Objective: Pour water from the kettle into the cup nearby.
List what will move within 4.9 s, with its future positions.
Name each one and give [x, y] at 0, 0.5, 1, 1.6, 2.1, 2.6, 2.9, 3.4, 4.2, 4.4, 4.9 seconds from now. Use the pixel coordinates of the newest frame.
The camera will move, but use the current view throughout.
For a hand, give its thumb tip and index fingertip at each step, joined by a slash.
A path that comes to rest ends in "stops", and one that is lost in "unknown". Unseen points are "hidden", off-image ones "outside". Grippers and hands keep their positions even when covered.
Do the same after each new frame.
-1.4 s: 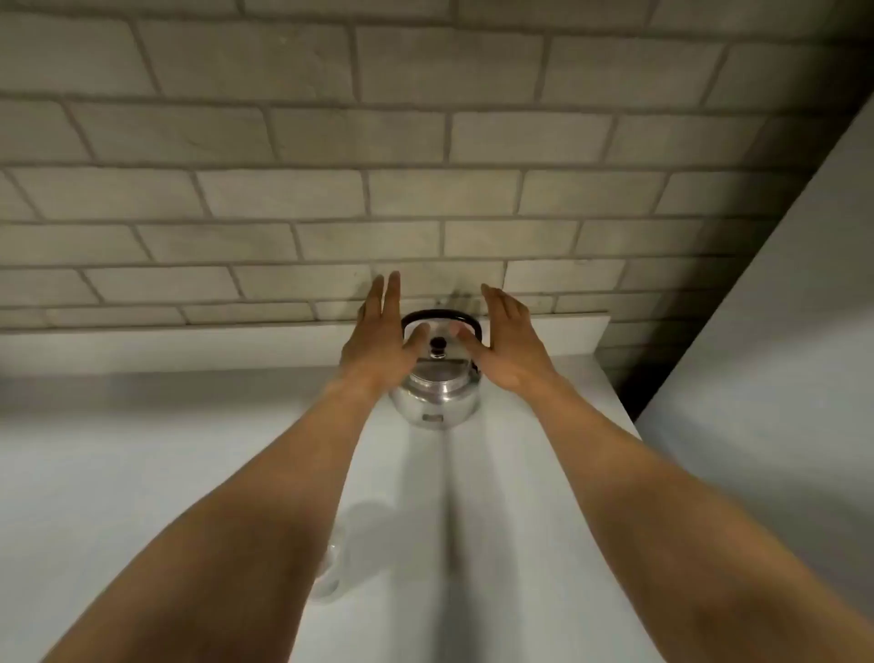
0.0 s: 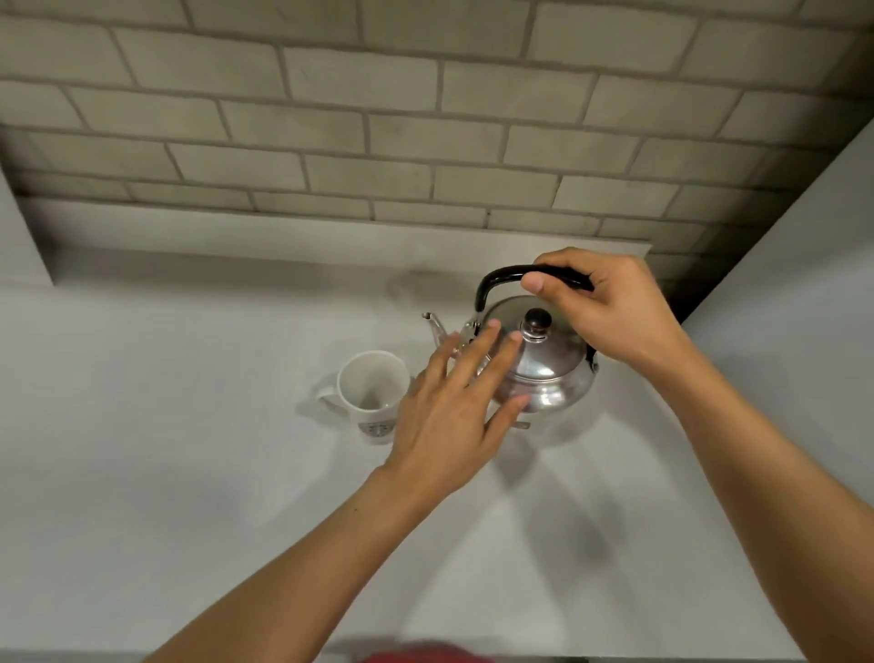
silver kettle with black handle: [533, 353] [528, 360] [519, 366] [524, 353] [533, 349] [533, 344] [532, 340] [532, 331] [533, 325] [533, 325] [526, 332]
left hand: [521, 390]/[506, 329] [515, 390]/[481, 331] [497, 382]/[461, 332] [493, 370]/[456, 327] [499, 365]/[460, 325] [497, 363]/[460, 321] [494, 361]/[458, 318] [491, 350]/[454, 310] [493, 345]/[454, 309] [490, 345]/[454, 309] [485, 351]/[452, 314]
right hand: [529, 273]/[527, 272] [489, 277]/[488, 274] [432, 289]/[435, 282] [399, 291]/[408, 281] [391, 296]/[405, 286] [387, 298]/[402, 289] [386, 297]/[398, 286] [375, 293]/[391, 279] stops

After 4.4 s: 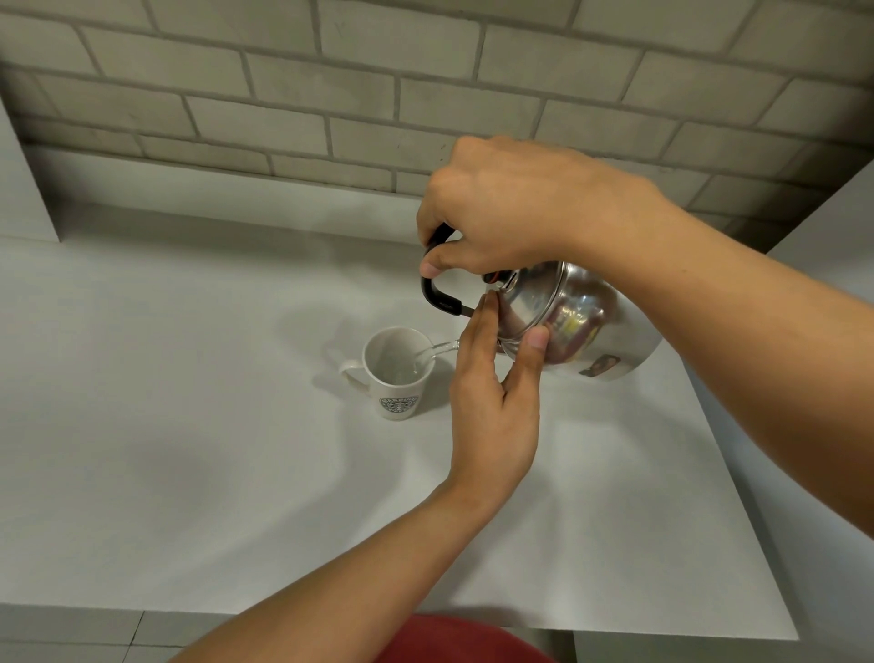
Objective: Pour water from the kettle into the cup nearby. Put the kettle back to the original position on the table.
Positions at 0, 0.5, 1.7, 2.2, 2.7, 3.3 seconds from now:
silver kettle with black handle: [574, 309] [565, 316] [556, 359] [528, 290] [492, 257] [487, 253]
left hand: [532, 327]/[491, 289] [526, 333]/[489, 294] [523, 283]/[531, 248] [502, 225]/[509, 209] [466, 205]/[474, 193] [467, 206]/[474, 195]
right hand: [414, 266]/[428, 250] [412, 269]/[427, 255] [558, 277]/[558, 258] [585, 244]/[570, 232] [540, 218]/[528, 219] [540, 231]/[524, 209]

